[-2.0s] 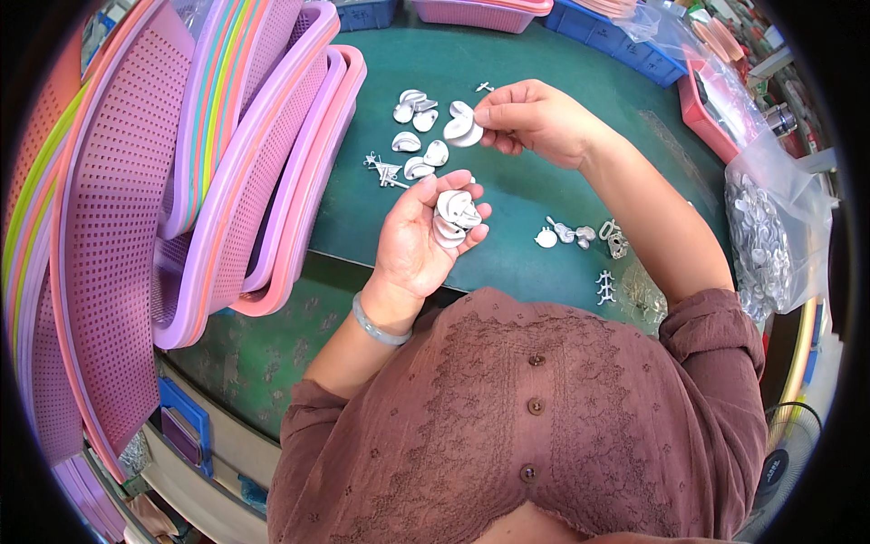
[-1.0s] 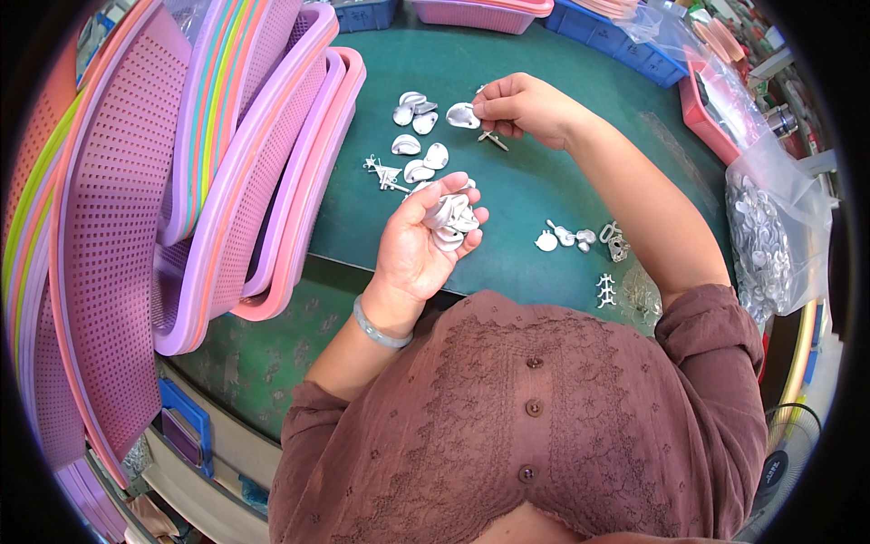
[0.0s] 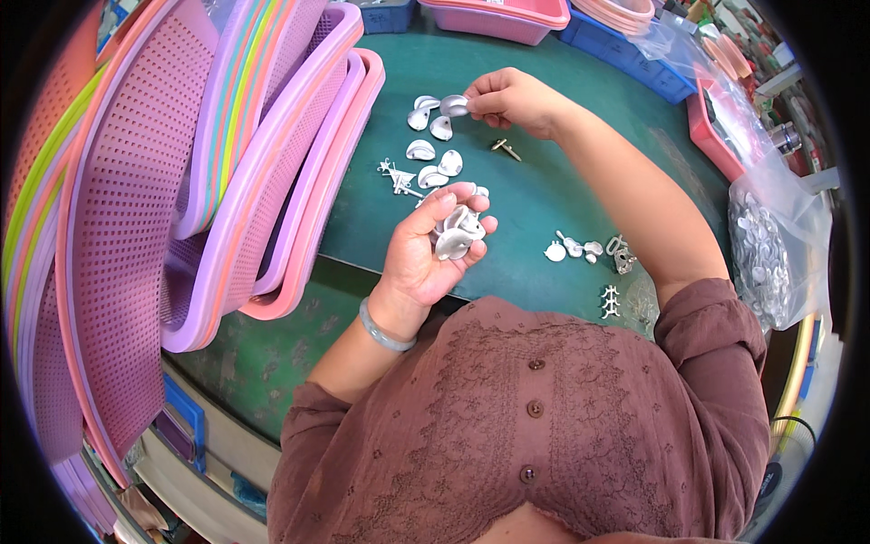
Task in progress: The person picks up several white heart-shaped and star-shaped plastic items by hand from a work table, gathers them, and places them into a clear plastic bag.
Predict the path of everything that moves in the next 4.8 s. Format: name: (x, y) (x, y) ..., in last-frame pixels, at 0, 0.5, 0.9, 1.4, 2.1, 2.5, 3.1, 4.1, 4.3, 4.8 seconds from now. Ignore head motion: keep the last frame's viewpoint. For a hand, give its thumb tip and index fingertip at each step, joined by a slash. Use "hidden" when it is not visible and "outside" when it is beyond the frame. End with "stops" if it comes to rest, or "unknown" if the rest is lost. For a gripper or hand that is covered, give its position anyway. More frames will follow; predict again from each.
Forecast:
white petal-shaped piece: (455, 105) (469, 134) hidden hidden hidden hidden hidden hidden hidden hidden
white petal-shaped piece: (427, 102) (427, 102) (427, 102) (454, 94) hidden hidden hidden hidden hidden hidden
white petal-shaped piece: (417, 120) (417, 120) (417, 120) (417, 120) (417, 119) (435, 108) hidden hidden hidden hidden
white petal-shaped piece: (440, 128) (440, 128) (440, 128) (440, 128) (440, 128) (440, 128) (440, 128) (465, 176) hidden hidden
left hand: (438, 195)/(465, 195) (437, 180)/(475, 179) (452, 195)/(471, 191) (443, 189)/(469, 184) (439, 187)/(465, 187) (436, 187)/(464, 186) (438, 181)/(469, 184) (437, 183)/(472, 184) (438, 189)/(469, 189) (438, 189)/(462, 186)
right hand: (470, 107)/(467, 112) (492, 142)/(482, 142) (453, 111)/(443, 100) (466, 96)/(464, 101) (428, 123)/(430, 114) (443, 98)/(442, 108) (467, 138)/(465, 129) (483, 164)/(470, 166) (461, 153)/(455, 148) (439, 151)/(438, 142)

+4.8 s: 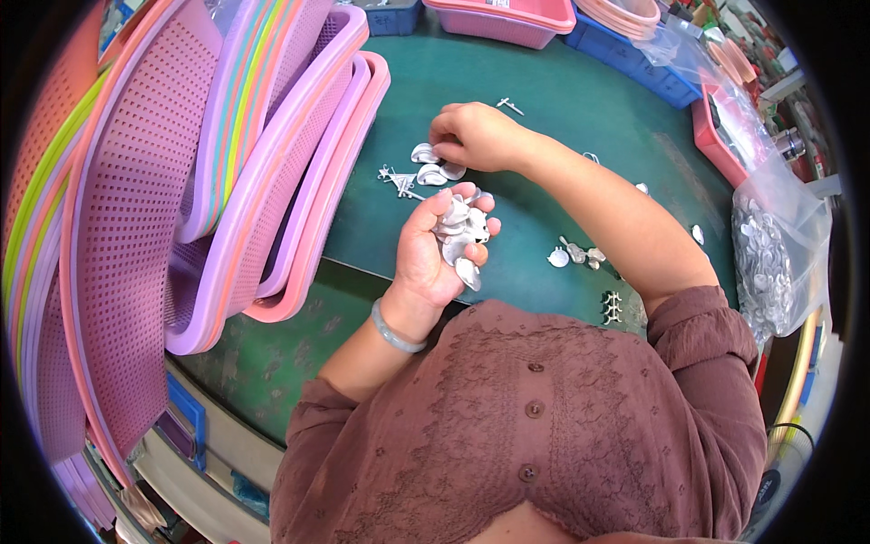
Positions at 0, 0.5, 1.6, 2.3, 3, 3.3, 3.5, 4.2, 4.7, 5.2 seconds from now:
handful of white petal-shaped pieces: (461, 231) (453, 229) (451, 199) (425, 261) (434, 248) (423, 256) (416, 257) (427, 252) (394, 318) (406, 274)
white petal-shaped piece: (424, 154) (430, 135) hidden hidden hidden hidden hidden hidden hidden hidden
white petal-shaped piece: (453, 170) (453, 170) hidden (454, 168) (462, 199) hidden hidden hidden hidden hidden
white petal-shaped piece: (431, 175) (431, 175) (431, 175) (431, 175) (431, 175) (431, 175) (427, 172) (434, 216) hidden hidden
left hand: (442, 193)/(466, 191) (429, 189)/(456, 184) (425, 164)/(451, 162) (399, 229)/(426, 215) (406, 212)/(441, 190) (389, 225)/(425, 204) (384, 228)/(415, 209) (400, 212)/(441, 205) (365, 290)/(394, 277) (368, 238)/(409, 231)
right hand: (443, 154)/(442, 145) (438, 127)/(435, 127) (497, 247)/(495, 228) (469, 174)/(459, 157) (463, 197)/(467, 204) (451, 170)/(454, 161) (434, 178)/(437, 166) (444, 198)/(443, 203) (382, 248)/(373, 238) (414, 240)/(416, 228)

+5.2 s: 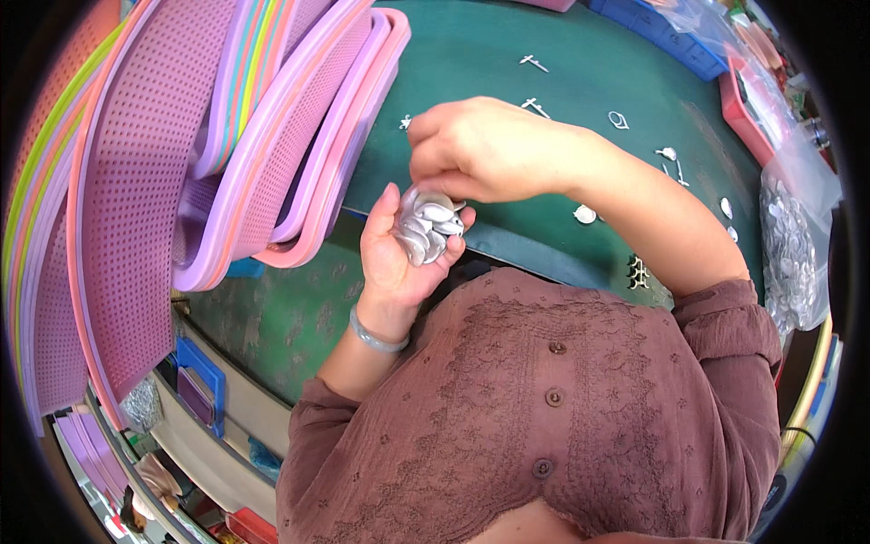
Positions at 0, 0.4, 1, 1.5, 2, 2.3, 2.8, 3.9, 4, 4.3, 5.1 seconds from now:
handful of white petal-shaped pieces: (427, 224) (437, 214) (458, 207) (471, 201) (459, 201) (466, 203) (473, 205) (489, 194) (492, 194) (497, 188) (508, 182)
white petal-shaped piece: hidden (495, 151) (503, 129) (481, 164) hidden hidden hidden hidden hidden hidden hidden
white petal-shaped piece: hidden hidden (506, 163) (507, 163) (507, 164) (507, 145) (480, 167) hidden hidden hidden hidden
white petal-shaped piece: (474, 147) (474, 147) (474, 147) (474, 147) (474, 147) (474, 147) (474, 147) (496, 151) (498, 150) (506, 156) hidden
white petal-shaped piece: hidden hidden hidden hidden (547, 225) (547, 225) (547, 225) (547, 225) (547, 225) (547, 225) (628, 208)
left hand: (388, 188)/(430, 180) (413, 179)/(437, 171) (444, 173)/(473, 152) (461, 171)/(481, 158) (449, 175)/(469, 163) (462, 178)/(483, 162) (464, 169)/(491, 160) (474, 150)/(511, 150) (478, 149)/(514, 150) (487, 152)/(513, 150) (502, 138)/(524, 135)
right hand: (434, 186)/(437, 176) (512, 148)/(503, 138) (512, 121)/(511, 132) (497, 151)/(502, 152) (515, 166)/(511, 150) (517, 153)/(521, 145) (517, 186)/(498, 177) (524, 169)/(513, 158) (528, 170)/(516, 158) (565, 183)/(552, 163) (624, 222)/(624, 206)

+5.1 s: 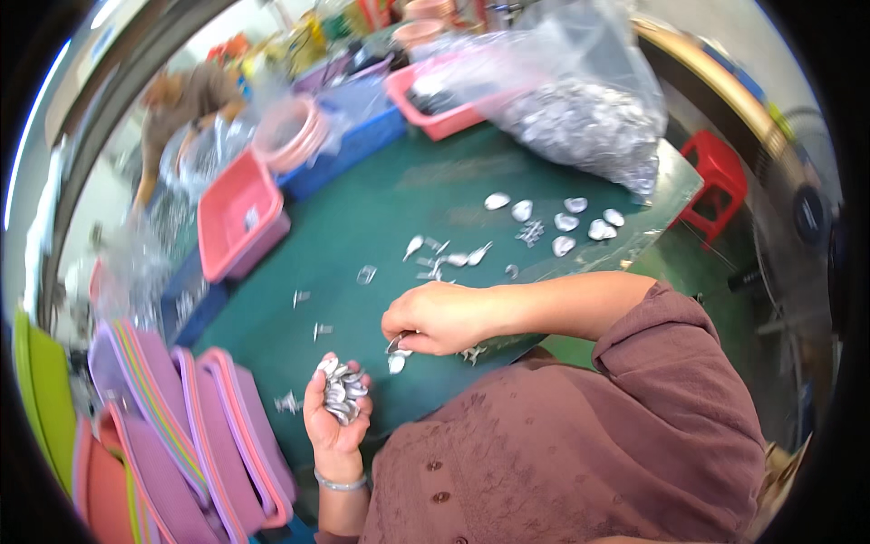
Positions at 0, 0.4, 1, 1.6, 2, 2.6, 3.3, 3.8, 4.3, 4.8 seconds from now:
handful of white petal-shaped pieces: (343, 389) (367, 162) (595, 42) hidden hidden hidden hidden hidden hidden hidden
clear plastic bag of pieces: (578, 112) (595, 112) (599, 117) (600, 123) (595, 124) (594, 151) (594, 151) (594, 151) (596, 160) (599, 141)
white petal-shaped piece: (496, 201) (496, 201) (496, 201) (496, 201) (496, 201) (496, 201) (494, 204) (477, 213) stops
left hand: (315, 373)/(328, 355) (348, 127)/(375, 120) (611, 16)/(614, 30) (602, 39)/(595, 49) (515, 64)/(515, 57) (453, 73)/(445, 40) (485, 204)/(476, 199) (455, 223)/(452, 211) (550, 218)/(518, 166) (530, 53)/(528, 53)
right hand: (407, 349)/(401, 339) outside (646, 47)/(637, 45) (633, 44)/(627, 41) (636, 47)/(635, 45) (691, 125)/(690, 104) (573, 246)/(580, 196) (571, 224)/(573, 206) (572, 219)/(576, 212) (570, 224)/(582, 216)

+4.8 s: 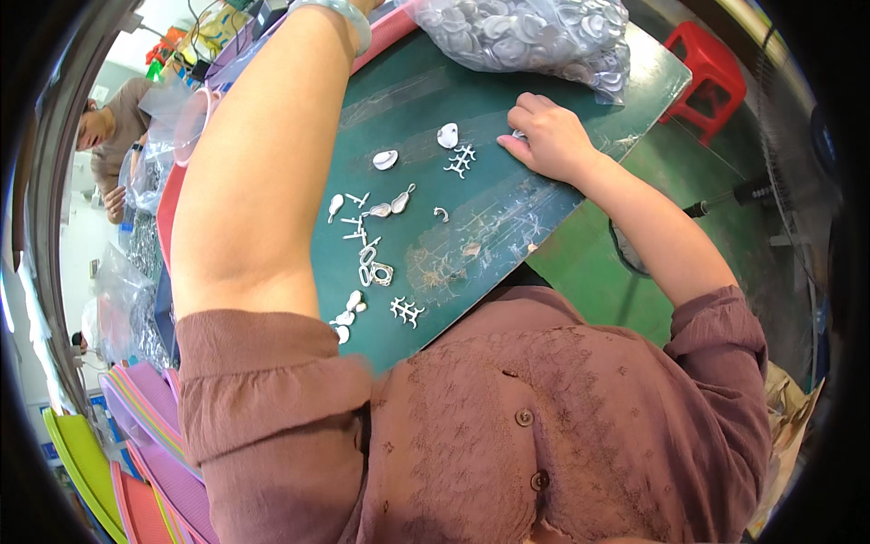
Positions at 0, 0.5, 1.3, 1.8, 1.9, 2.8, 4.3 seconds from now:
clear plastic bag of pieces: (523, 34) (509, 46) stops
small handful of white petal-shaped pieces: (519, 135) (528, 134) (508, 139) (457, 150) (443, 153) (363, 176) (309, 325)
white petal-shaped piece: (385, 159) (385, 159) (385, 159) (385, 159) (385, 159) (352, 186) hidden
white petal-shaped piece: (447, 135) (447, 135) (463, 129) (430, 288) (422, 285) hidden hidden
white branched piece: (459, 160) (459, 160) (459, 160) (419, 203) (403, 209) (364, 232) (364, 232)
left hand: outside (412, 135)/(399, 127) (468, 132)/(453, 121) (435, 288)/(424, 281) (425, 286)/(413, 279) (448, 253)/(443, 240) (284, 305)/(290, 284)
right hand: (509, 141)/(522, 129) (512, 136)/(522, 123) (497, 145)/(495, 132) (435, 206)/(429, 184) (415, 210)/(414, 191) (372, 181)/(369, 169) (278, 316)/(285, 314)

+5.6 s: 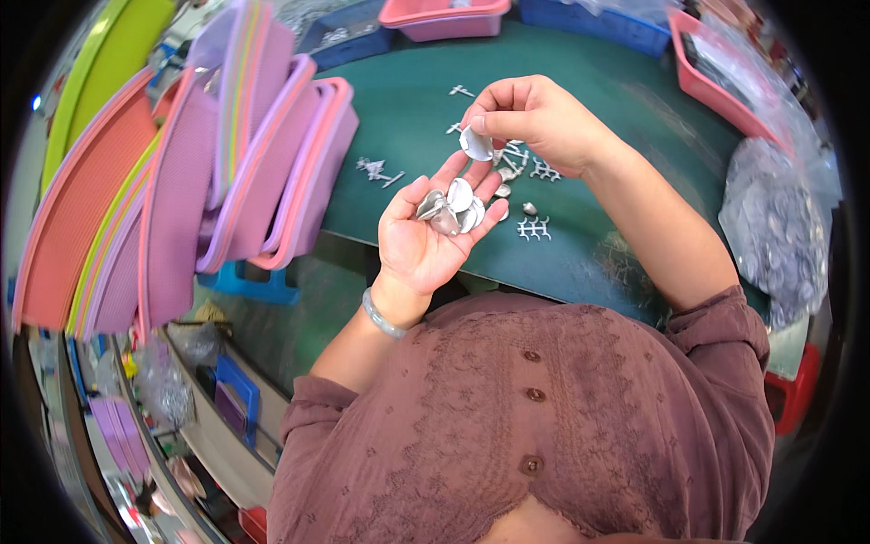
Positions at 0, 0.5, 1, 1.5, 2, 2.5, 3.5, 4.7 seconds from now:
small handful of white petal-shaped pieces: (451, 208) (368, 321) (317, 380) (322, 373) (326, 369) (333, 375) (325, 371) (320, 364)
left hand: (424, 177)/(469, 151) (346, 297)/(363, 279) (299, 367)/(307, 354) (291, 370)/(302, 339) (291, 366)/(301, 334) (291, 365)/(309, 335) (288, 365)/(306, 332) (288, 368)/(296, 332)
right hand: (475, 125)/(473, 129) (338, 267)/(345, 276) (302, 344)/(301, 349) (296, 324)/(294, 324) (311, 340)/(309, 340) (320, 363)/(310, 370) (325, 350)/(303, 352) (335, 362)/(329, 348)

